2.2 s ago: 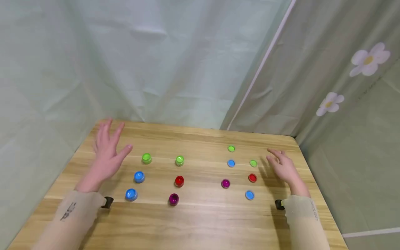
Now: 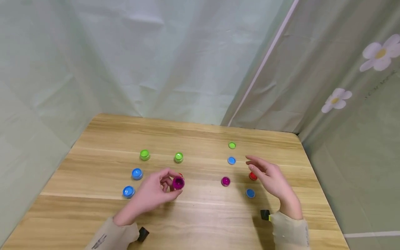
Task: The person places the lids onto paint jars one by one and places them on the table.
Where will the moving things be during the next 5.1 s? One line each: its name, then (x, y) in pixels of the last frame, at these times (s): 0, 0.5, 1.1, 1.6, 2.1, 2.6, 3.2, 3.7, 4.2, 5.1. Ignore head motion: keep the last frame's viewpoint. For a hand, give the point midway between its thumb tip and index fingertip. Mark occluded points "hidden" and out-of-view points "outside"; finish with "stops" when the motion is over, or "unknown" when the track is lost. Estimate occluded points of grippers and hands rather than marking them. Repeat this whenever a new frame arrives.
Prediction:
purple paint jar: (178, 183) (193, 165) (191, 159) (193, 161) (193, 159) (197, 160) (202, 165) (204, 169) (204, 169) (207, 172)
purple jar lid: (226, 181) (226, 181) (226, 181) (225, 181) (226, 181) (227, 171) (219, 156) (210, 161) (207, 164) (208, 167)
left hand: (174, 188) (191, 169) (191, 161) (191, 164) (190, 163) (193, 163) (199, 168) (202, 171) stops
right hand: (241, 162) (226, 168) (219, 177) (216, 180) (216, 182) (214, 173) (214, 160) (206, 167) (201, 167) (199, 166)

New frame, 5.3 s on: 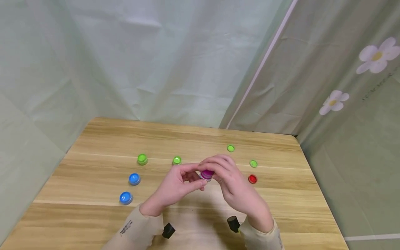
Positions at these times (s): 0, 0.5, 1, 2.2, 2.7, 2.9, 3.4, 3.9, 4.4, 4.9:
right hand: (198, 173) (198, 176) (196, 176) (199, 171) (202, 175) (203, 175) (199, 177) (202, 180) (206, 175) (201, 171)

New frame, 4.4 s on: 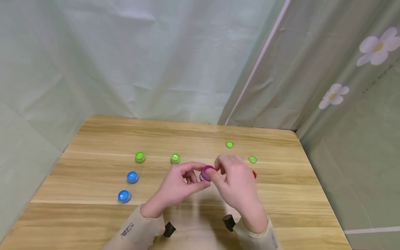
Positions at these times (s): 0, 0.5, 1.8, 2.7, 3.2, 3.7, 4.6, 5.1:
right hand: (204, 172) (199, 168) (198, 177) (200, 163) (202, 164) (197, 168) (195, 175) (195, 177)

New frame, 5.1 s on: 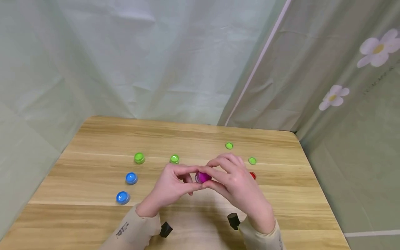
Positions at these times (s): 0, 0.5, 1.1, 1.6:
purple jar lid: (204, 176) (205, 174) (202, 172) (196, 170)
right hand: (193, 178) (194, 176) (191, 172) (195, 169)

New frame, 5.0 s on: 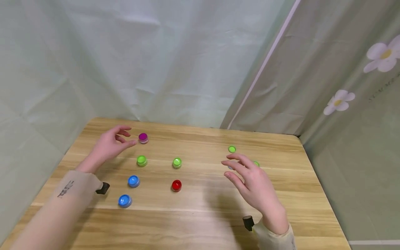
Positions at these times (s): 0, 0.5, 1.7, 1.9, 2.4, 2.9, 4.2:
blue paint jar: (125, 201) (125, 201) (125, 201) (125, 202) (125, 202) (131, 198) (167, 175)
left hand: (127, 135) (107, 165) (120, 202) (121, 203) (120, 204) (127, 200) (163, 179)
right hand: (217, 169) (226, 169) (240, 176) (241, 177) (241, 181) (243, 194) (241, 200)

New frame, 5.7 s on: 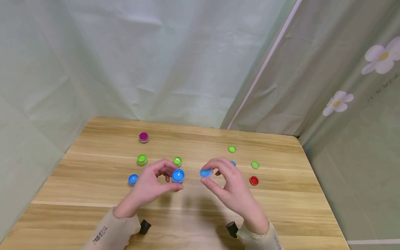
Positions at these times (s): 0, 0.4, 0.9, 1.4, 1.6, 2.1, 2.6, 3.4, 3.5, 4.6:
blue paint jar: (178, 176) (182, 180) (185, 185) (186, 185) (189, 186) (190, 186) stops
blue jar lid: (206, 172) (192, 179) (189, 181) (190, 183) (192, 181) (192, 183) (195, 185) (193, 180) (193, 180) (195, 183)
left hand: (173, 179) (178, 182) (181, 186) (183, 187) (183, 185) (184, 185) (185, 189) (185, 184) (184, 184) (186, 188)
right hand: (195, 176) (185, 186) (179, 184) (179, 185) (181, 182) (181, 184) (184, 191) (187, 177) (186, 178) (191, 177)

